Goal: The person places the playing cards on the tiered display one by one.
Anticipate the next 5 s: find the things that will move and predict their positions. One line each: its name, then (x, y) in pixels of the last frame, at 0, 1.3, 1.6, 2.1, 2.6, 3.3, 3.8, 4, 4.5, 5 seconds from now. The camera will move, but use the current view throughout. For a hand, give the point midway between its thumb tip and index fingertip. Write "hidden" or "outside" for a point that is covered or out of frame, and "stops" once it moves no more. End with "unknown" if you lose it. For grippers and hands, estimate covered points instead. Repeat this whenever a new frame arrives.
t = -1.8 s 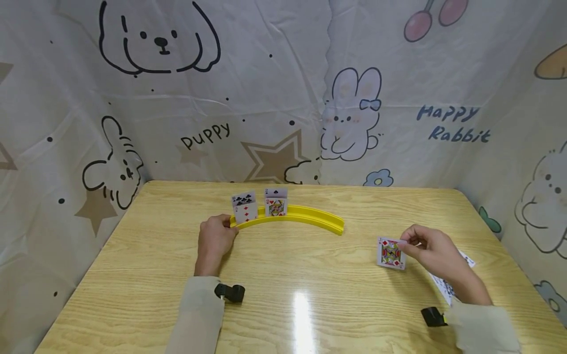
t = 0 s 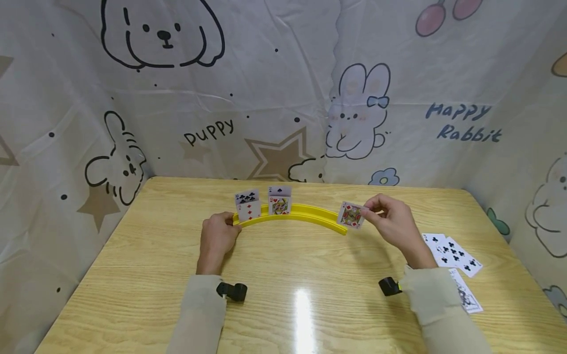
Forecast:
jack of diamonds card: (351, 215) (319, 197) (314, 196) stops
right hand: (360, 210) (328, 192) (323, 190) (319, 189) (318, 191) (322, 195) (339, 203) (347, 207) (366, 217) (380, 226)

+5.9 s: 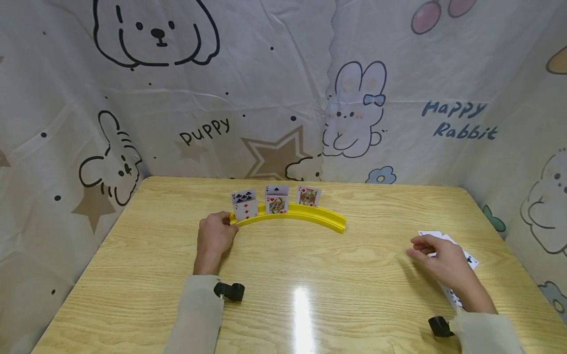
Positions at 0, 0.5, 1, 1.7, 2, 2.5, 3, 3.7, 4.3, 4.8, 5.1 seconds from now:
black and white joker card: (451, 295) (451, 295) (451, 295) (451, 295) (455, 289) (454, 289) (453, 292) (443, 281) (432, 269) (421, 259) (413, 253)
right hand: (404, 244) (421, 253) (436, 258) (446, 267) (443, 268) (444, 269) (442, 269) (440, 258) (433, 251) (425, 242) (419, 237)

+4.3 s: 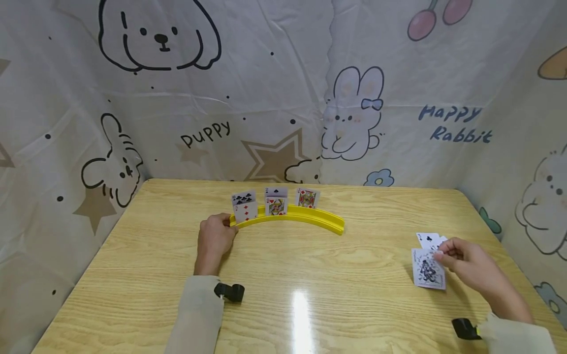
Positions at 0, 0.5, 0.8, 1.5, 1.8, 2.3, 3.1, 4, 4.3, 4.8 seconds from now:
black and white joker card: (428, 268) (418, 257) (410, 251) (394, 242) (384, 237) (369, 232) (340, 219) (321, 211) (316, 210) (307, 208)
right hand: (430, 252) (423, 243) (416, 238) (401, 230) (391, 226) (376, 222) (348, 211) (329, 205) (324, 204) (316, 203)

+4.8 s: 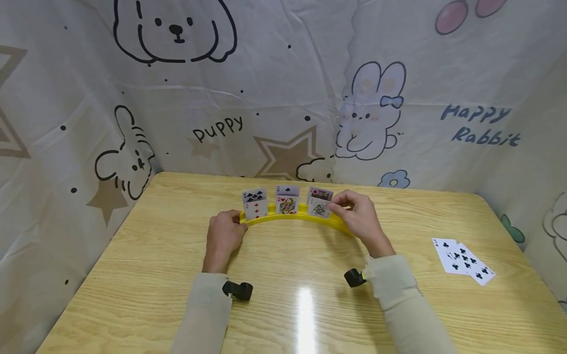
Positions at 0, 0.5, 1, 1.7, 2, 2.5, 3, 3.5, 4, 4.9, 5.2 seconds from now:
right hand: (329, 204) (327, 204) (324, 206) (337, 206) (349, 211) (371, 218) (396, 224) (416, 230) (429, 236) (456, 247) (455, 245)

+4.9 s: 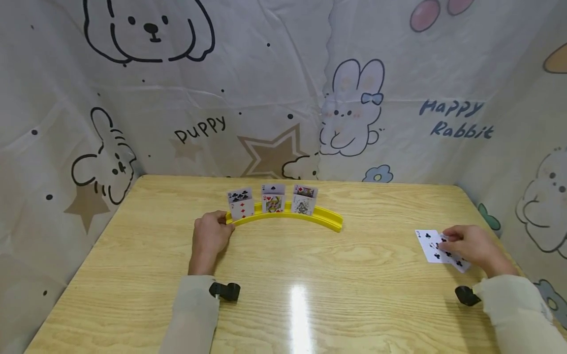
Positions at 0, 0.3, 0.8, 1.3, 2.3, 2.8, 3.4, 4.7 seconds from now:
eight of clubs card: (453, 255) (453, 255) (453, 253) (453, 256) (453, 258) (449, 256) (425, 240) (381, 219)
right hand: (437, 237) (437, 236) (436, 237) (438, 239) (442, 239) (439, 238) (423, 224) (387, 207)

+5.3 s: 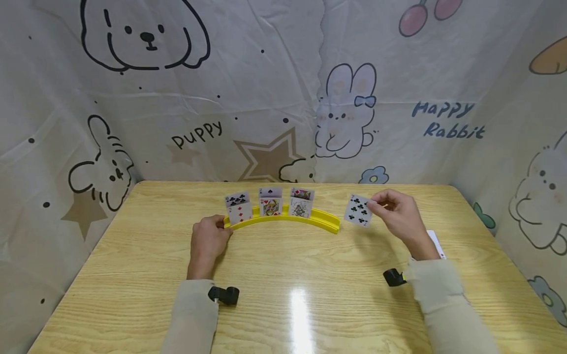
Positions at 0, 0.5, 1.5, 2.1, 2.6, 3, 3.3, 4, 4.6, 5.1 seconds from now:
eight of clubs card: (358, 210) (342, 205) (332, 202) stops
right hand: (366, 201) (350, 197) (340, 196) (337, 200) (339, 204) (350, 207) (363, 211) (395, 219) (412, 224) (423, 231)

